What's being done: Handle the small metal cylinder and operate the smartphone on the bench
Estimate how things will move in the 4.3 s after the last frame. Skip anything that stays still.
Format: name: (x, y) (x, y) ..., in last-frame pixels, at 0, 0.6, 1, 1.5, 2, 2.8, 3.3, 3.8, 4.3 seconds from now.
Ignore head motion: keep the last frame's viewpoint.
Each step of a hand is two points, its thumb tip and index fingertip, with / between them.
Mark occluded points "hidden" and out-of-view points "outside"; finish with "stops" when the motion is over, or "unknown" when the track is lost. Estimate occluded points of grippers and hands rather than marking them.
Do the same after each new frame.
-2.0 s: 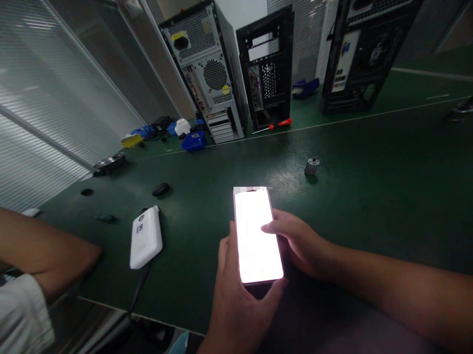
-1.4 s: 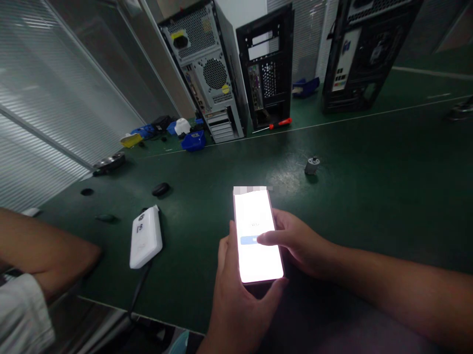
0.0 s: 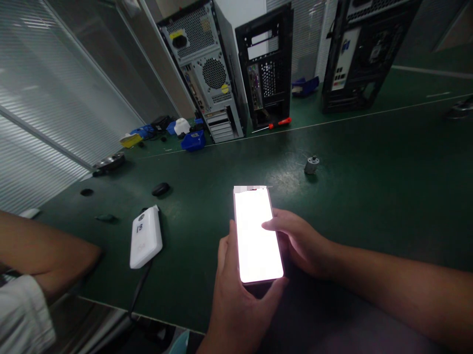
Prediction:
smartphone with lit screen: (258, 235) (257, 235) (251, 235) (250, 235) (254, 235) (253, 234) (254, 234) (253, 234) (232, 224)
left hand: (277, 272)/(237, 221) (276, 272)/(235, 222) (272, 268)/(226, 224) (272, 269)/(226, 224) (274, 268)/(230, 223) (274, 268)/(229, 224) (273, 269)/(229, 223) (273, 268)/(227, 224) (247, 253)/(216, 212)
right hand: (260, 228)/(249, 219) (263, 232)/(248, 219) (274, 265)/(243, 218) (267, 265)/(241, 220) (262, 236)/(247, 220) (267, 226)/(253, 218) (266, 229)/(250, 218) (264, 232)/(245, 217) (257, 255)/(233, 227)

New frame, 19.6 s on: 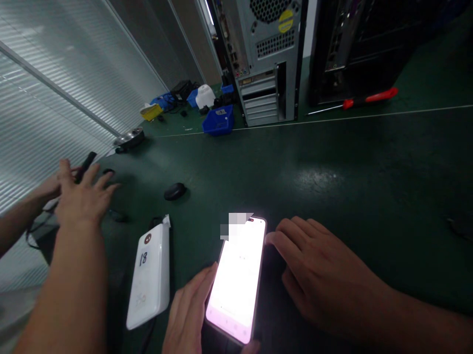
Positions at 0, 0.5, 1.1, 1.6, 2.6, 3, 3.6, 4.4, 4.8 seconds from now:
smartphone with lit screen: (237, 278) (237, 278) (234, 267) (228, 264) (225, 254) (221, 248) (216, 240) stops
left hand: (233, 327)/(216, 271) (240, 328)/(216, 271) (238, 325)/(208, 272) (231, 337)/(200, 276) (231, 312)/(196, 263) (225, 314)/(185, 261) outside outside outside
right hand: (284, 265)/(274, 256) (286, 266)/(272, 254) (288, 266)/(276, 249) outside/(444, 301) outside outside outside outside outside

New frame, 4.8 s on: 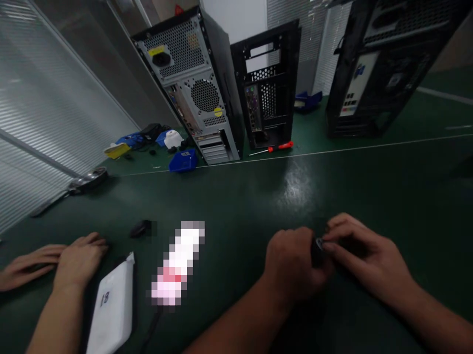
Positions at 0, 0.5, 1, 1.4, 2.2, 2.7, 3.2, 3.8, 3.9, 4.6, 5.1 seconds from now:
small metal cylinder: (318, 248) (325, 250) (326, 245) (320, 248) (311, 240) (311, 231) (307, 226) (324, 219) (343, 215) (348, 215) (347, 230)
left hand: (325, 254)/(313, 249) (338, 256)/(321, 245) (340, 254)/(315, 235) (337, 253)/(313, 239) (319, 239)/(308, 241) (319, 237)/(318, 227) (316, 233)/(311, 220) (293, 214)/(296, 220) (279, 210)/(289, 221) (301, 219)/(299, 213) (293, 214)/(299, 223)
right hand: (324, 245)/(324, 245) (328, 254)/(329, 244) (334, 252)/(324, 239) (336, 258)/(322, 242) (323, 244)/(316, 235) (323, 235)/(320, 232) (314, 245)/(314, 211) (329, 228)/(321, 212) (344, 219)/(333, 210) (357, 214)/(347, 199) (355, 218)/(338, 210)

